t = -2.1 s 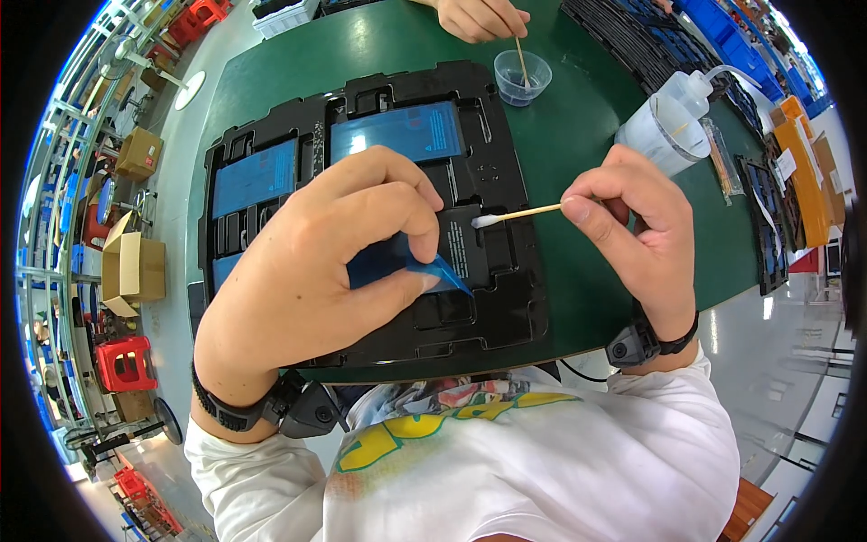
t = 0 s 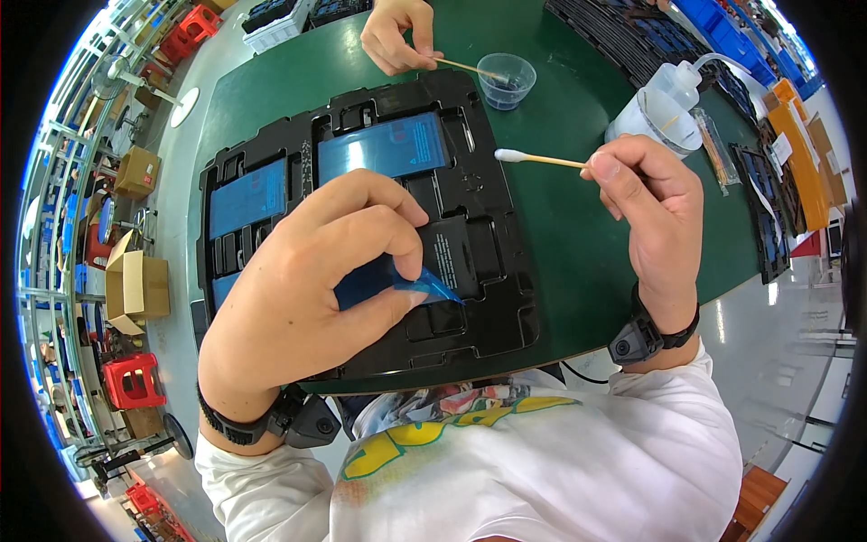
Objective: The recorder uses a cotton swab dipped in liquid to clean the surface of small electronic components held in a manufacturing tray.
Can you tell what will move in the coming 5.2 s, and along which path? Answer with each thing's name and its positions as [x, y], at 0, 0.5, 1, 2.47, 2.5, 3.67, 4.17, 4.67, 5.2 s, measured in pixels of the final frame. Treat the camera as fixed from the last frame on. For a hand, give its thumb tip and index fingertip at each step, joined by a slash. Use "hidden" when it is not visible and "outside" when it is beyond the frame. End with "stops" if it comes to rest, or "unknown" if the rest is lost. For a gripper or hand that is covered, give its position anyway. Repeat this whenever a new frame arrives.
blue protective film: [387, 279] [386, 280] [386, 281] [406, 279] stops
left hand: [398, 303]/[396, 271] [396, 303]/[394, 272] [394, 302]/[395, 273] [352, 227]/[360, 203] [350, 218]/[358, 194] [405, 149]/[405, 126] stops

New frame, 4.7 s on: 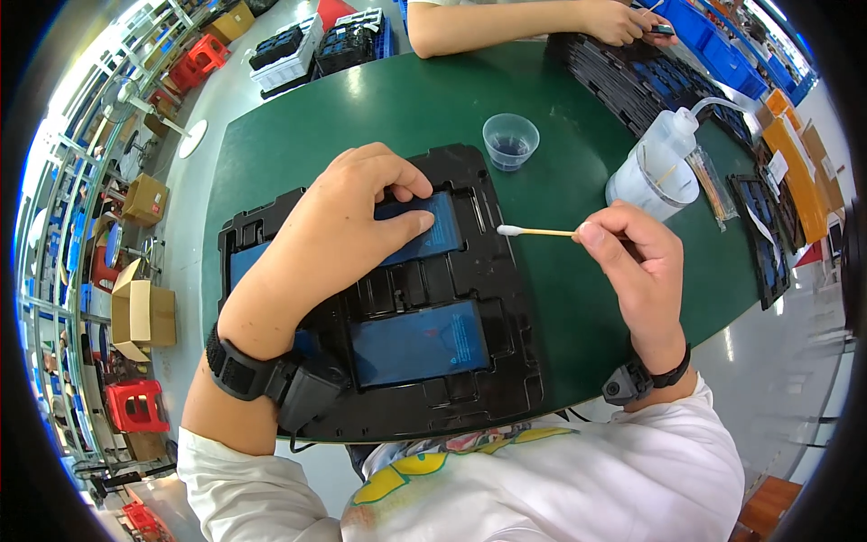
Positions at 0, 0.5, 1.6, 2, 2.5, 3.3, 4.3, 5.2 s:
wooden cotton swab: [546, 232] [546, 235] [543, 235] [542, 235] [536, 225] [511, 194] [491, 195] [490, 199]
blue protective film: [408, 230] [408, 230] [408, 230] [408, 235] [404, 238] [394, 231] stops
left hand: [416, 220]/[415, 193] [414, 220]/[410, 198] [417, 220]/[421, 194] [423, 206]/[416, 193] [415, 202]/[413, 193] [412, 240]/[416, 227] [408, 249]/[405, 231] [406, 251]/[404, 231]

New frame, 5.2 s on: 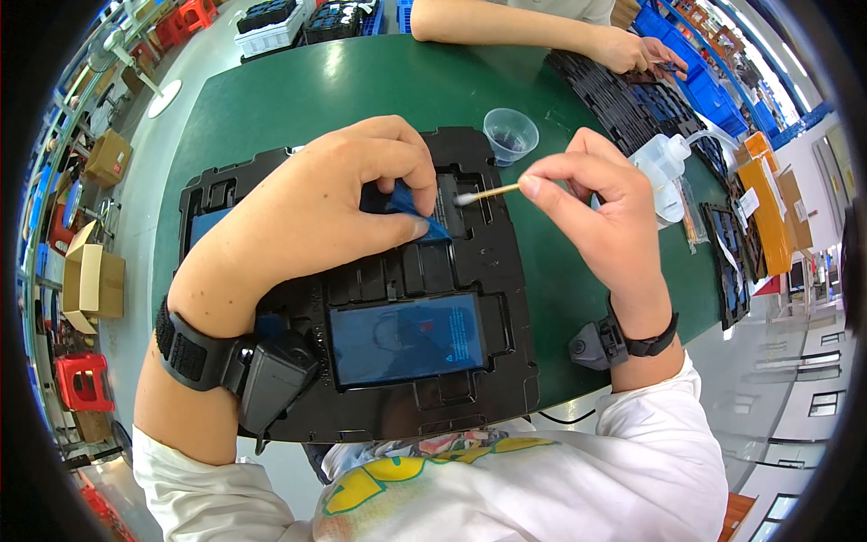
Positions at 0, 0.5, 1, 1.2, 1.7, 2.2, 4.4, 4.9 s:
wooden cotton swab: [497, 191] [491, 182] [493, 196] [493, 191] [511, 150] [512, 164] [492, 189] [565, 106]
right hand: [529, 192]/[534, 184] [526, 184]/[532, 179] [527, 187]/[531, 184] [527, 190]/[530, 188] [543, 162]/[544, 161] [557, 174]/[552, 177] [533, 191]/[526, 185] [582, 138]/[570, 122]

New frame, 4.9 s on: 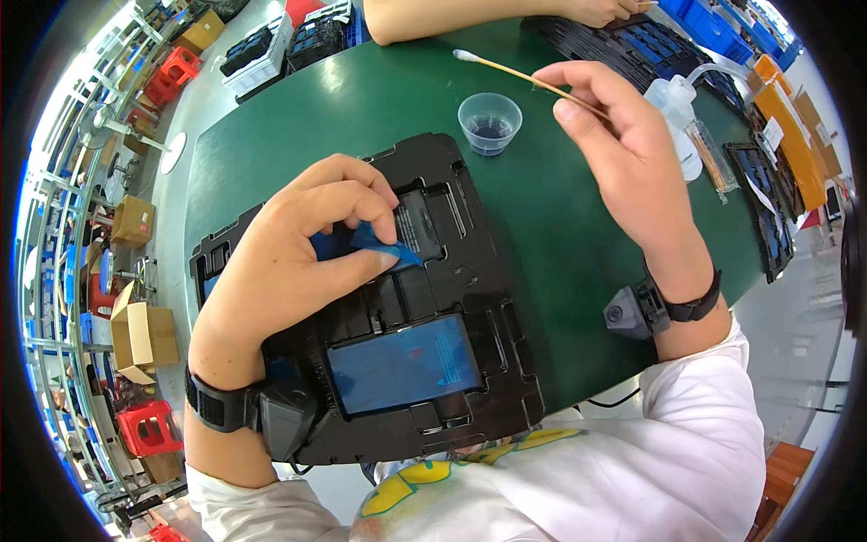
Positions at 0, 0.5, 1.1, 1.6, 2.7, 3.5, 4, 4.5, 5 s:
wooden cotton swab: [528, 79] [522, 94] [513, 122] [514, 115] [508, 123] [512, 122] [527, 102] [541, 103] [545, 152]
right hand: [557, 110]/[541, 95] [541, 94]/[540, 95] [524, 117]/[523, 119] [512, 115]/[516, 113] [502, 101]/[538, 122] [513, 117]/[526, 122] [531, 91]/[560, 114] [567, 116]/[583, 130] [569, 165]/[575, 165]

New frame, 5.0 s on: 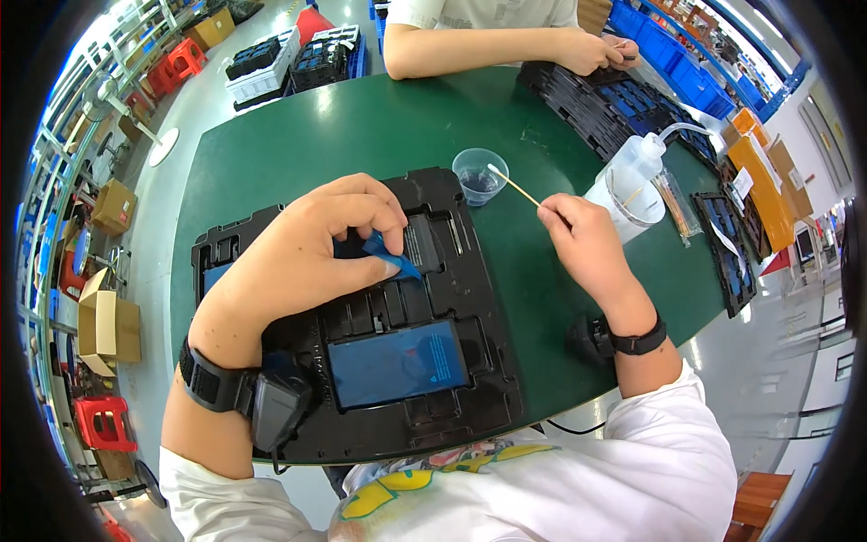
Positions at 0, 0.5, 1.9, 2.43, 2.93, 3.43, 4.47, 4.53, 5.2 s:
wooden cotton swab: [524, 194] [530, 163] [519, 177] [505, 181] [520, 184] [480, 214] [470, 229] [471, 236] [477, 238]
blue protective film: [374, 248] [369, 251] [359, 260] [343, 270] [351, 267] [355, 260] stops
left hand: [380, 272]/[385, 253] [374, 275]/[381, 256] [355, 287]/[366, 261] [337, 294]/[352, 268] [347, 289]/[362, 266] stops
right hand: [545, 206]/[550, 207] [549, 200]/[549, 195] [549, 204]/[544, 187] [544, 209]/[541, 192] [564, 206]/[551, 187] [531, 215]/[525, 207] [516, 230]/[516, 225] stops

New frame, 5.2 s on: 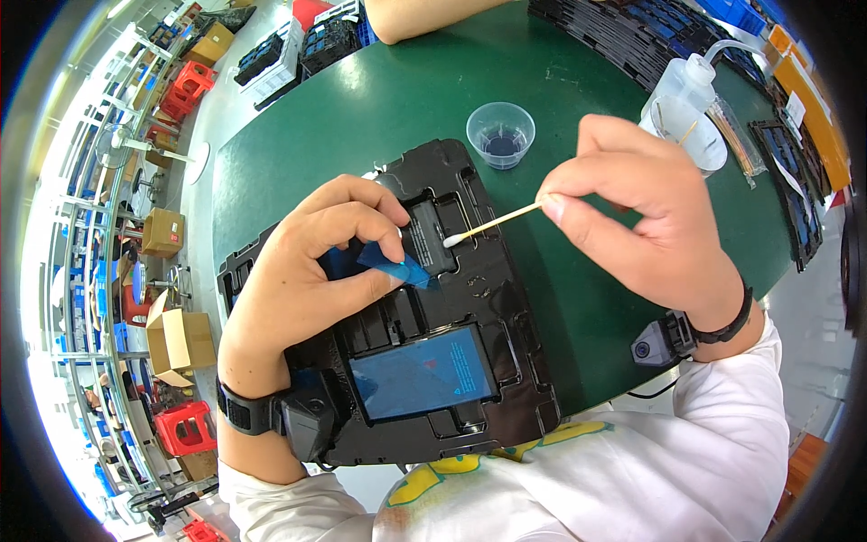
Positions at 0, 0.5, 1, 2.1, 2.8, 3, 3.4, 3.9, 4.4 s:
wooden cotton swab: [504, 218] [491, 218] [500, 228] [579, 134] [580, 124] [563, 123] [555, 112] [555, 117] [564, 132]
blue protective film: hidden hidden hidden [244, 339] [244, 339] [244, 339] [244, 339] [244, 339] [252, 320]
right hand: [559, 203]/[554, 196] [547, 206]/[545, 201] [561, 205]/[556, 205] [639, 180]/[622, 168] [620, 164]/[608, 145] [602, 155]/[590, 143] [599, 145]/[584, 133] [600, 147]/[587, 139] [604, 159]/[592, 148]

